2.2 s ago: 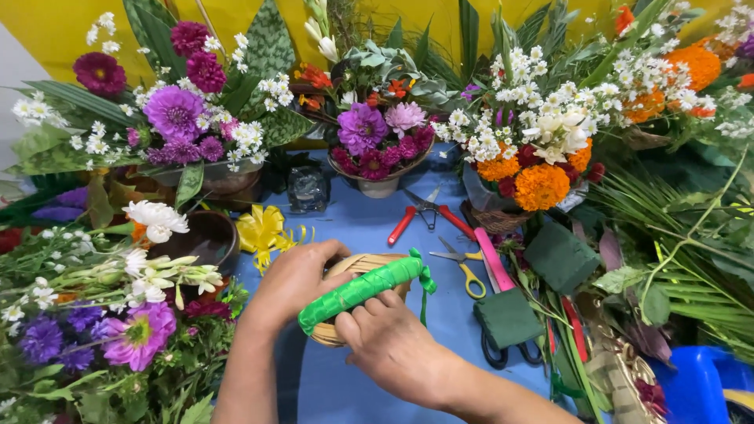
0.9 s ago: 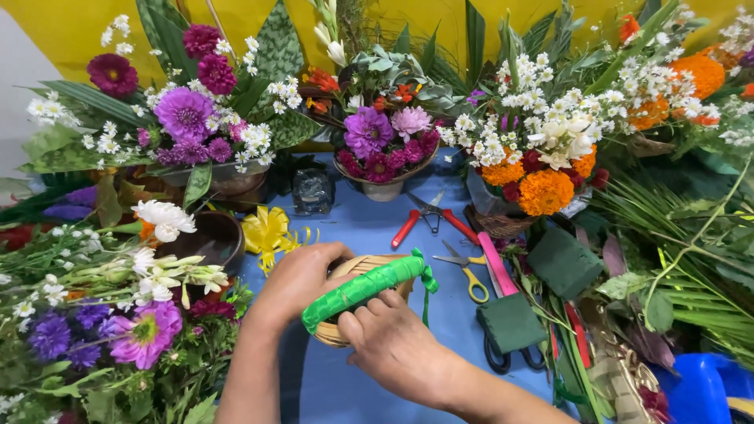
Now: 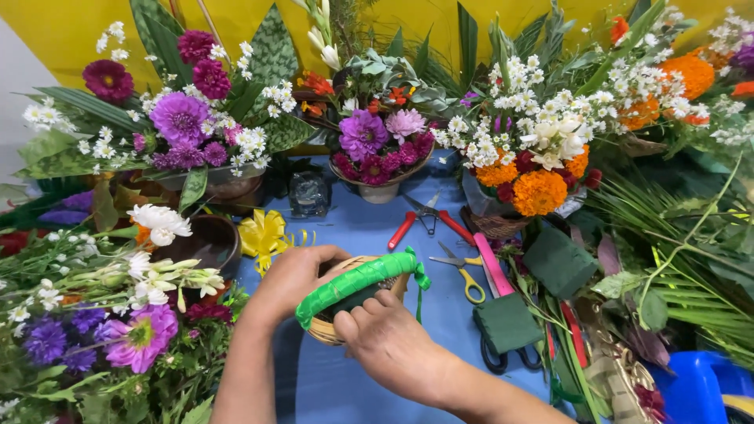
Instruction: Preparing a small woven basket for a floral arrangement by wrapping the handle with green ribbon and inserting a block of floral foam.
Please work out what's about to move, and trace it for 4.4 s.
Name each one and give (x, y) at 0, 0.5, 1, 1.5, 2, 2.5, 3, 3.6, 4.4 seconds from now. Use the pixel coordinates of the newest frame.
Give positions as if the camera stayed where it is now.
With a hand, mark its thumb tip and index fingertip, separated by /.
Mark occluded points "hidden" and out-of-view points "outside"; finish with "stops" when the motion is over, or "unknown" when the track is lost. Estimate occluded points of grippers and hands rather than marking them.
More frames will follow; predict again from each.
right hand: (356, 330)/(355, 336) (359, 333)/(356, 337) (356, 343)/(356, 336) (353, 352)/(353, 332) (354, 340)/(355, 338) (349, 339)/(355, 332) (353, 344)/(355, 331) stops

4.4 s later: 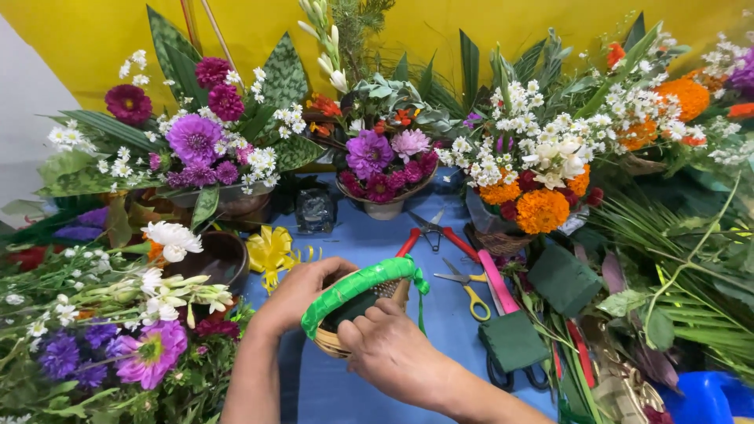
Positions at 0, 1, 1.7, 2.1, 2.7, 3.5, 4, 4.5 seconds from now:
right hand: (360, 361)/(359, 345) (361, 361)/(361, 347) (358, 363)/(361, 347) (356, 358)/(359, 345) (355, 361)/(354, 341) (359, 371)/(356, 345) (356, 351)/(361, 344) (348, 382)/(347, 320)

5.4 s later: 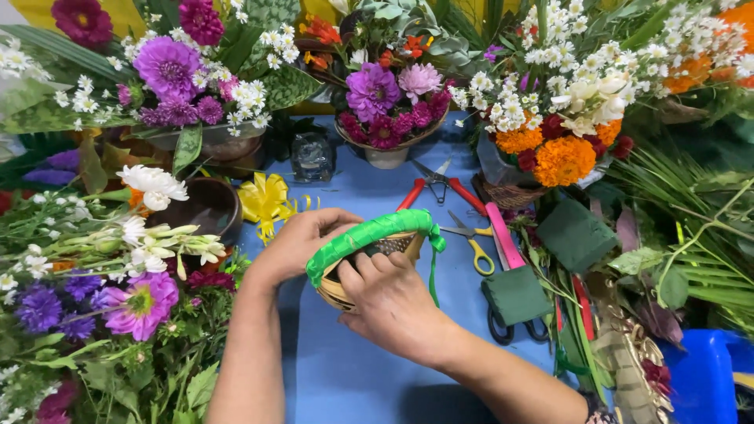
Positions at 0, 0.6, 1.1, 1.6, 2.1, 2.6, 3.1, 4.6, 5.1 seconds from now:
small woven basket with green ribbon handle: (364, 260) (365, 263) (360, 262) (361, 267) (344, 276) (344, 275) (339, 275) (319, 278) (326, 276)
red-handled pruning shears: (437, 185) (437, 185) (437, 185) (437, 185) (437, 185) (440, 185) (425, 189) (434, 192) (452, 174)
left hand: (352, 232)/(364, 230) (345, 292)/(359, 245) (346, 276)/(354, 259) (330, 268)/(344, 250) (309, 268)/(320, 250) (308, 266)/(315, 244) (298, 262)/(307, 242) (275, 261)/(286, 244) (285, 263)/(293, 243)
right hand: (348, 320)/(351, 280) (349, 316)/(349, 285) (342, 322)/(339, 270) (350, 340)/(337, 278) (440, 206)/(432, 199) (395, 217)/(408, 207) (411, 218)/(410, 205) (413, 214)/(410, 215) (418, 187)/(417, 186)

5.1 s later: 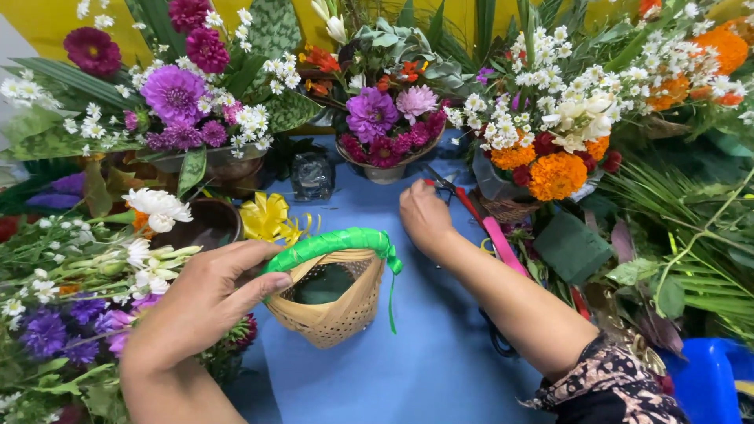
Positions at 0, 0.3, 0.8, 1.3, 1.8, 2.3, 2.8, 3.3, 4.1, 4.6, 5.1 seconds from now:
small woven basket with green ribbon handle: (326, 291) (336, 286) (351, 284) (350, 281) (350, 281) (355, 280) (364, 284) (388, 288) (395, 284) (399, 283) (388, 284)
left hand: (286, 279)/(294, 259) (299, 275)/(306, 258) (304, 287)/(312, 255) (275, 236)/(293, 226) (318, 229)/(322, 217) (329, 223)/(337, 220) (308, 213)/(341, 218) (292, 247)/(369, 234) (322, 251)/(397, 271) (373, 279)/(380, 288) (382, 296)/(379, 232)
right hand: (415, 202)/(414, 201) (430, 194)/(434, 189) (399, 238)/(396, 225) (384, 200)/(381, 204) (418, 200)/(397, 199) (408, 247)/(385, 243) (443, 239)/(404, 231) (470, 206)/(404, 199) (468, 204)/(402, 211) (587, 216)/(523, 226) (391, 353)/(388, 324)

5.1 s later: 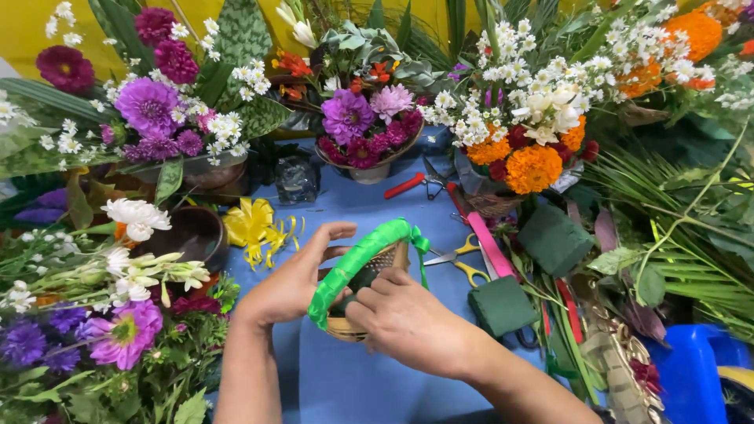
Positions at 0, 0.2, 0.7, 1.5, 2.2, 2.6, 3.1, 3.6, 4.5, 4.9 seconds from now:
small woven basket with green ribbon handle: (363, 283) (360, 284) (347, 278) (348, 275) (346, 277) (340, 284) (353, 273) (364, 258) (357, 274) (354, 276)
left hand: (359, 295)/(357, 232) (352, 274)/(364, 244) (332, 249)/(337, 246) (337, 242)/(337, 238) (334, 253)/(341, 256) (331, 251)/(346, 247) (341, 248)/(351, 244) (324, 223)/(365, 226) (350, 261)/(361, 238) (344, 260)/(354, 244)
right hand: (374, 351)/(368, 322) (361, 342)/(362, 327) (355, 315)/(353, 321) (362, 315)/(360, 311) (365, 312)/(363, 316) (358, 313)/(359, 321) (348, 342)/(360, 303) (336, 328)/(344, 257) (347, 331)/(328, 292) (350, 345)/(354, 302)

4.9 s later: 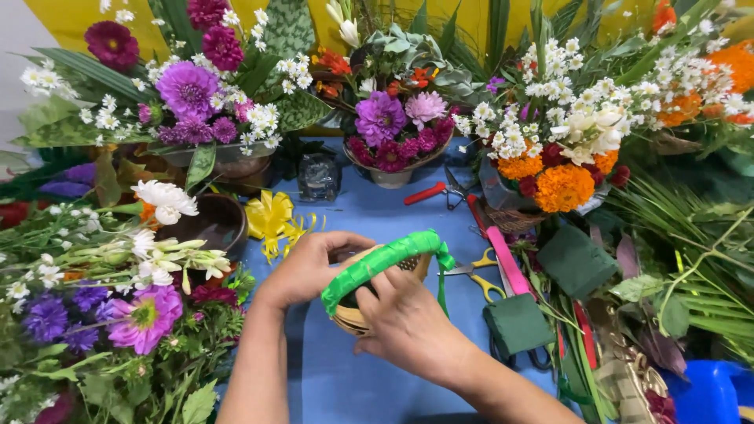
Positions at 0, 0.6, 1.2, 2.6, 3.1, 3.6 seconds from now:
small woven basket with green ribbon handle: (377, 281) (372, 280) (378, 272) (377, 269) stops
left hand: (367, 264)/(377, 249) (363, 254)/(374, 243) (370, 258)/(379, 227) (358, 237)/(368, 233) (357, 236)/(367, 234) (361, 244)/(374, 236)
right hand: (363, 351)/(372, 307) (361, 350)/(375, 311) (344, 344)/(363, 280) (331, 322)/(366, 302) (340, 301)/(359, 300) (333, 304)/(360, 301)

